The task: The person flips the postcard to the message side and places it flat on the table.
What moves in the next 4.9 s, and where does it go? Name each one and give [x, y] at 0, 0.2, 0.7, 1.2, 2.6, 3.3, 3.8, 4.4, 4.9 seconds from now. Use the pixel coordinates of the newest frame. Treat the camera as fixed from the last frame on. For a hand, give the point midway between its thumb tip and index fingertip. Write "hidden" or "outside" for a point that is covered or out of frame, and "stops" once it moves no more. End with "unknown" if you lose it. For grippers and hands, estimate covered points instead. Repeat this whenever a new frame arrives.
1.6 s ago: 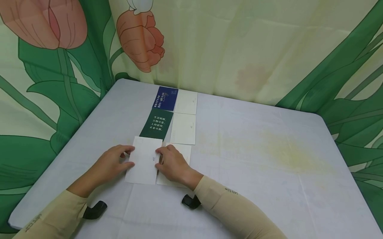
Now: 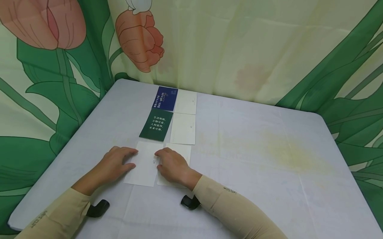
green postcard with white back: [157, 125] [157, 125] [157, 125] [157, 125] [157, 124] [157, 122] [155, 121] [154, 115] [154, 113]
left hand: [136, 159] [136, 160] [137, 160] [138, 156] [153, 129] [151, 127] [148, 124] [145, 115] [143, 107]
right hand: [158, 162] [158, 161] [158, 162] [157, 158] [161, 132] [165, 128] [167, 122] [169, 115] [172, 108]

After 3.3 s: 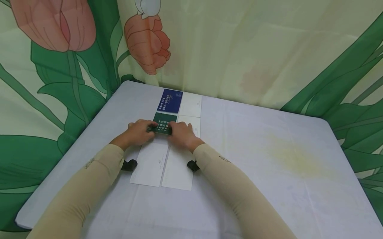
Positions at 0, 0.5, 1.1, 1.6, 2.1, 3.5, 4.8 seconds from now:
green postcard with white back: [163, 124] [161, 122] [160, 116] [160, 115] [163, 114] [162, 124] [162, 129]
left hand: [156, 129] [154, 125] [151, 117] [149, 109] [153, 112] [155, 121] [155, 126]
right hand: [170, 130] [172, 124] [175, 117] [177, 110] [176, 113] [173, 125] [172, 129]

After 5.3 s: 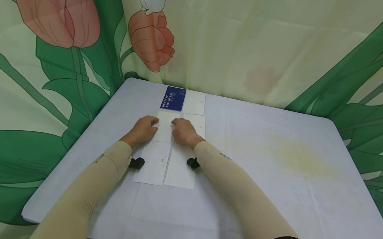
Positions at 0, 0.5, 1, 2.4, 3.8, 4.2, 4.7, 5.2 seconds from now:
blue postcard with white back: [173, 98] [173, 98] [173, 94] [173, 91] stops
left hand: [159, 123] [159, 109] [167, 100] [165, 100] [161, 88] [164, 89] [167, 93] [167, 96]
right hand: [174, 127] [180, 110] [182, 104] [179, 101] [186, 90] [184, 92] [184, 95] [182, 99]

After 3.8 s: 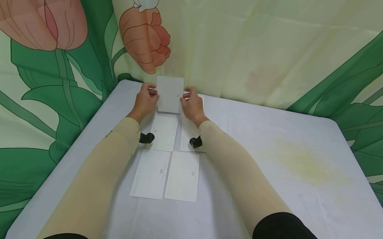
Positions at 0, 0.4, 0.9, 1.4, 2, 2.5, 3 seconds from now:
blue postcard with white back: [170, 95] [170, 96] [171, 97] [171, 97] [170, 102] [171, 104] [172, 105]
left hand: [158, 91] [161, 92] [163, 96] [164, 99] [164, 104] stops
right hand: [184, 93] [182, 95] [182, 97] [180, 102] [179, 107] stops

